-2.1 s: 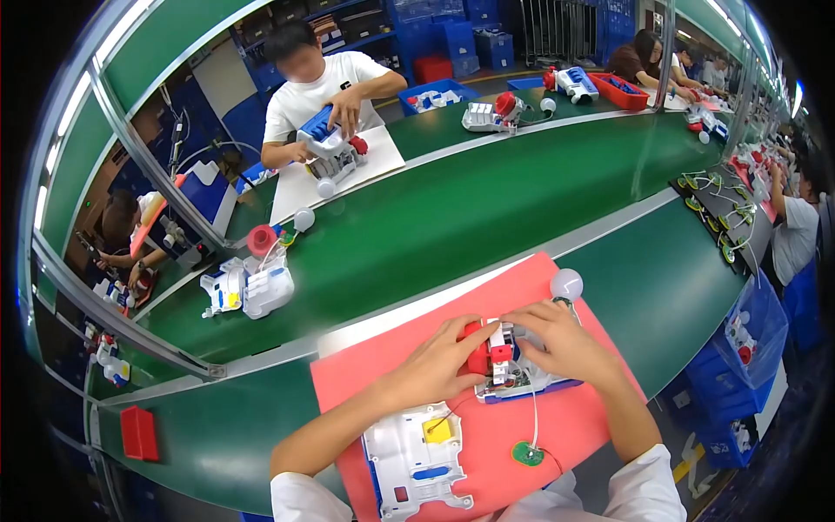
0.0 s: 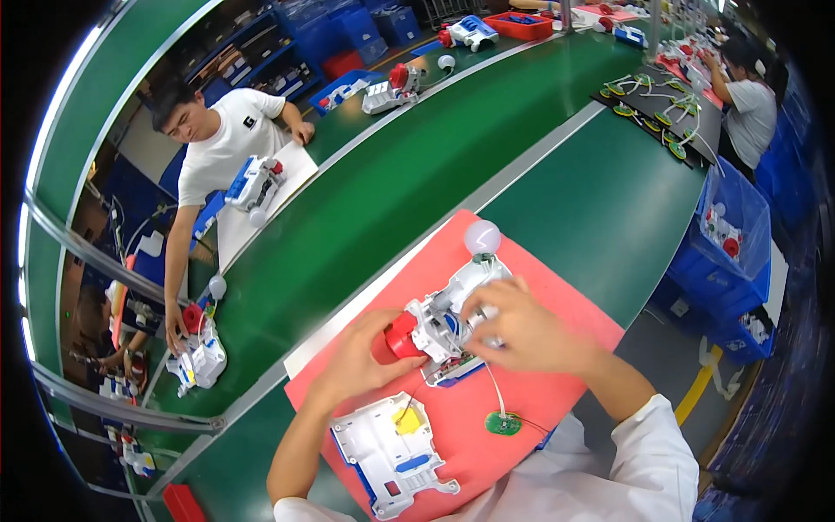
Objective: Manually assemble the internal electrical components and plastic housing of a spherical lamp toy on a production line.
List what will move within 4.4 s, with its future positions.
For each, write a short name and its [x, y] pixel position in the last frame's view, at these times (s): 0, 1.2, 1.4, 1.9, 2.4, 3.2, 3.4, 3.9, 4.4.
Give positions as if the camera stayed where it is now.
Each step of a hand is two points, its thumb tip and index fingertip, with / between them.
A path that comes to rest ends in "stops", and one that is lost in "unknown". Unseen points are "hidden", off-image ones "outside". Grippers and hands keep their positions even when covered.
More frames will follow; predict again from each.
white and blue toy body with red nozzle and bulb: [454, 324] [462, 327] [456, 336] [456, 304] [449, 305] stops
round green circuit board with yellow cap: [502, 423] [502, 423] [502, 423] [502, 423] [527, 390] [520, 360] [519, 360] [508, 346] [497, 299]
blue battery compartment: hidden hidden hidden hidden hidden hidden [505, 203] [458, 391] [458, 391]
left hand: [422, 364]/[408, 318] [445, 345]/[431, 320] [455, 382]/[430, 327] [422, 320]/[415, 308] [421, 391]/[399, 341] [460, 373]/[457, 366] [545, 278]/[552, 258] [518, 381]/[496, 331] [527, 317]/[528, 316]
right hand: [469, 353]/[471, 340] [484, 369]/[429, 316] [486, 382]/[451, 321] [496, 333]/[479, 288] [541, 433]/[546, 422] [512, 378]/[512, 349] [525, 356]/[519, 333] [500, 371]/[497, 329] [500, 331]/[473, 248]

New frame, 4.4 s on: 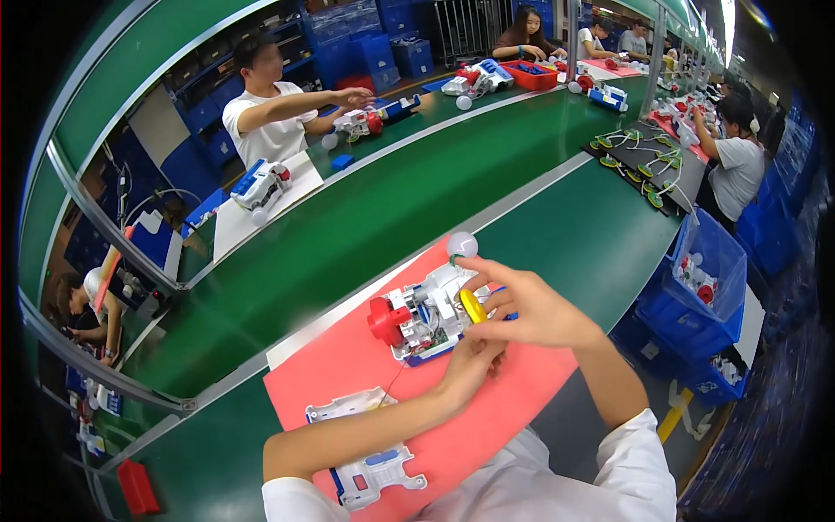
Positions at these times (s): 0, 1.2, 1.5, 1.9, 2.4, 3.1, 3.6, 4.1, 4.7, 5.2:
white and blue toy body with red nozzle and bulb: [431, 313] [431, 313] [447, 303] [457, 306] [456, 308] [443, 312] [444, 315] [442, 314] [432, 315] [432, 315]
white and blue housing cover: [363, 449] [363, 449] [363, 449] [363, 449] [363, 449] [363, 449] [363, 449] [363, 449] [362, 456] [342, 387]
round green circuit board with yellow cap: [472, 307] [506, 299] [515, 308] [521, 312] [520, 310] [502, 299] [499, 298] [499, 309] [492, 299] [492, 299]
blue battery compartment: [450, 365] [450, 365] [450, 365] [450, 365] [450, 365] [450, 365] [450, 365] [450, 365] [436, 350] [425, 338]
left hand: [497, 332]/[498, 334] [438, 381]/[433, 362] [429, 351]/[428, 336] [447, 344]/[458, 299] [457, 343]/[466, 296] [482, 323]/[467, 294] [483, 324]/[471, 296] [480, 325]/[469, 293] [327, 422]/[321, 416] [313, 343]/[310, 346]
right hand: [473, 335]/[456, 262] [516, 318]/[504, 306] [520, 329]/[512, 313] [521, 331]/[513, 311] [524, 327]/[511, 309] [506, 313]/[498, 297] [508, 310]/[499, 290] [510, 318]/[499, 302] [464, 386]/[451, 378] [443, 350]/[427, 322]

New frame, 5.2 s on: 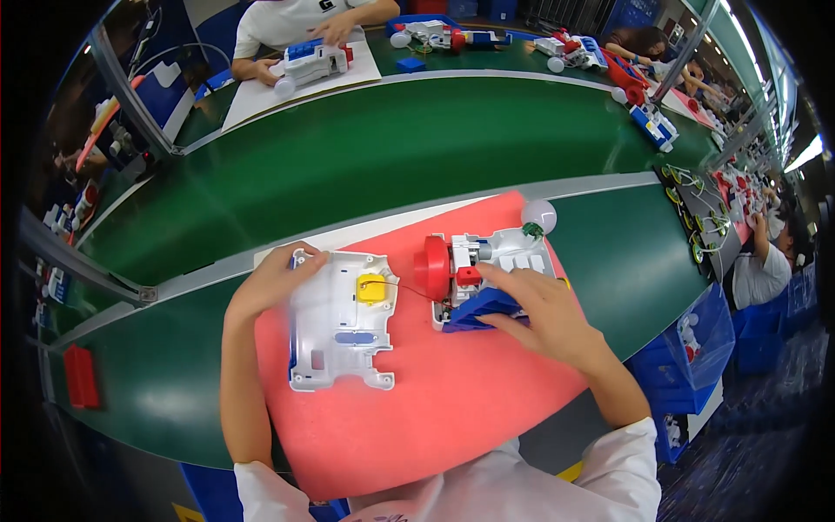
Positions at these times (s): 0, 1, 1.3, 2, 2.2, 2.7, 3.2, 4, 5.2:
white and blue toy body with red nozzle and bulb: [489, 271] [489, 271] [489, 271] [489, 271] [489, 271] [489, 271] [489, 271] [489, 271] [494, 300]
white and blue housing cover: [339, 320] [332, 308] [332, 308] [332, 308] [332, 308] [331, 320] [619, 280] [610, 210] [498, 280]
blue battery compartment: [483, 307] [477, 317] [472, 318] [475, 318] [467, 320] [486, 315] [486, 315] [486, 315] [487, 323]
left hand: [323, 260]/[315, 260] [448, 335]/[435, 322] [446, 337]/[432, 326] [443, 335]/[431, 325] [436, 336]/[424, 326] [290, 312]/[287, 300] [559, 245]/[596, 223] [527, 288]/[519, 283] [435, 257]/[432, 225]
right hand: [486, 322]/[485, 286] [507, 323]/[492, 304] [505, 323]/[490, 306] [502, 328]/[492, 311] [503, 325]/[489, 306] [542, 271]/[544, 239] [688, 292]/[553, 184] [639, 296]/[584, 207] [549, 330]/[490, 260]

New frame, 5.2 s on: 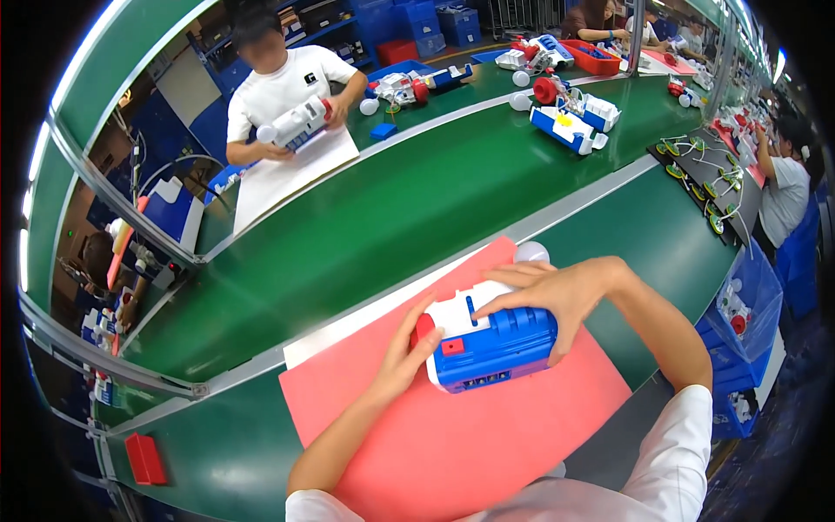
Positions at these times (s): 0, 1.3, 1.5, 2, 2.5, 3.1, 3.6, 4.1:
white and blue toy body with red nozzle and bulb: [489, 355] [480, 349] [483, 348] [494, 350] [459, 312] [430, 314] [434, 358] [425, 363]
white and blue housing cover: [493, 333] [490, 369] [492, 370] [505, 371] [454, 341] [414, 343] hidden hidden
round green circuit board with yellow cap: hidden hidden hidden hidden [477, 291] [355, 268] [498, 386] [494, 389]
blue battery compartment: [483, 380] hidden hidden hidden hidden [492, 338] hidden hidden
left hand: [431, 324]/[427, 291] [496, 377]/[453, 315] [496, 374]/[455, 312] [543, 357]/[500, 313] [356, 288]/[396, 254] [311, 304]/[338, 241] [466, 370]/[455, 305] [473, 376]/[454, 319]
right hand: [555, 368]/[482, 315] [498, 365]/[516, 295] [541, 346]/[578, 252] [556, 327]/[552, 284] [447, 388]/[532, 278] [450, 397]/[530, 280] [491, 358]/[482, 299] [475, 376]/[511, 334]

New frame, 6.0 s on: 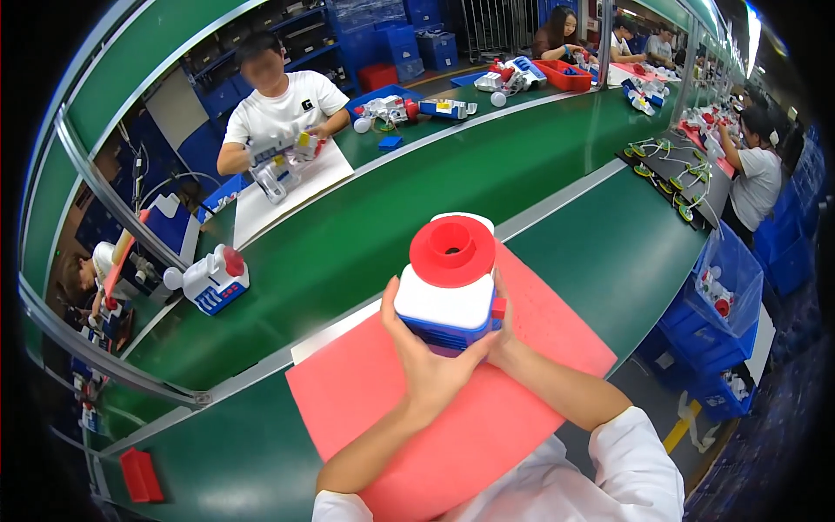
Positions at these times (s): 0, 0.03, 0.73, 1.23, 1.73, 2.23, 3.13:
white and blue toy body with red nozzle and bulb: [450, 290] [443, 291] [438, 360] [344, 328] [330, 325] [328, 328] [314, 333]
white and blue housing cover: [476, 307] [469, 308] [451, 379] [348, 340] [328, 338] [323, 344] [312, 347]
round green circuit board with yellow cap: hidden hidden hidden [381, 282] [332, 279] [329, 292] [303, 299]
left hand: [494, 338]/[388, 281] [488, 341]/[387, 279] [427, 408]/[381, 365] [331, 307]/[322, 295] [289, 326]/[302, 314] [281, 337]/[288, 314] [262, 334]/[285, 304]
right hand: [502, 265]/[453, 260] [505, 265]/[459, 259] [477, 376]/[460, 292] [368, 322]/[393, 242] [352, 390]/[382, 301] [348, 392]/[380, 305] [300, 354]/[303, 298]

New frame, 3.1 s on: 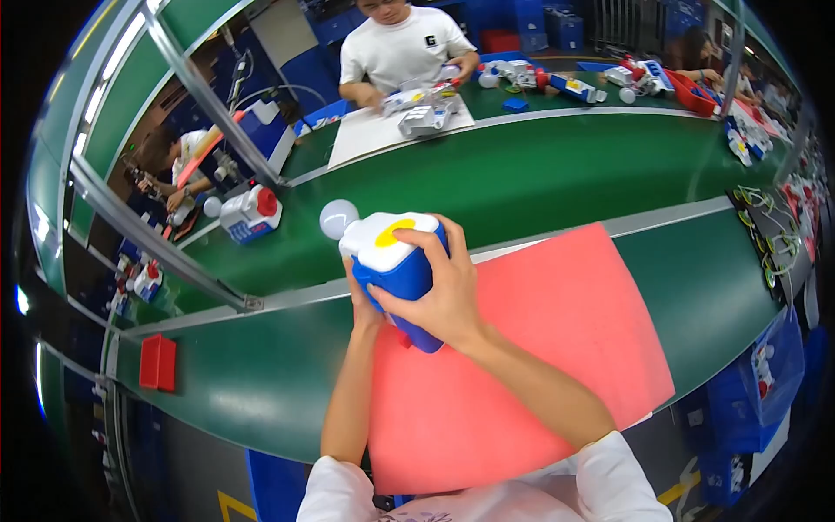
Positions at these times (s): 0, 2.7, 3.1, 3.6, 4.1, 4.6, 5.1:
white and blue toy body with red nozzle and bulb: [395, 271] [276, 222] stops
white and blue housing cover: [388, 284] [273, 233] stops
round green circuit board with yellow cap: [394, 234] hidden hidden hidden [297, 224] stops
left hand: [337, 258]/[368, 234] [425, 255]/[421, 279] [406, 264]/[403, 274] [385, 422]/[387, 433] [327, 301]/[324, 312] [335, 274]/[339, 298] [324, 274]/[326, 300]
right hand: [379, 289]/[402, 231] [680, 227]/[671, 223] [478, 433]/[472, 433] [297, 316]/[320, 313] [328, 275]/[332, 259] [471, 234]/[468, 224] [455, 243]/[455, 230]

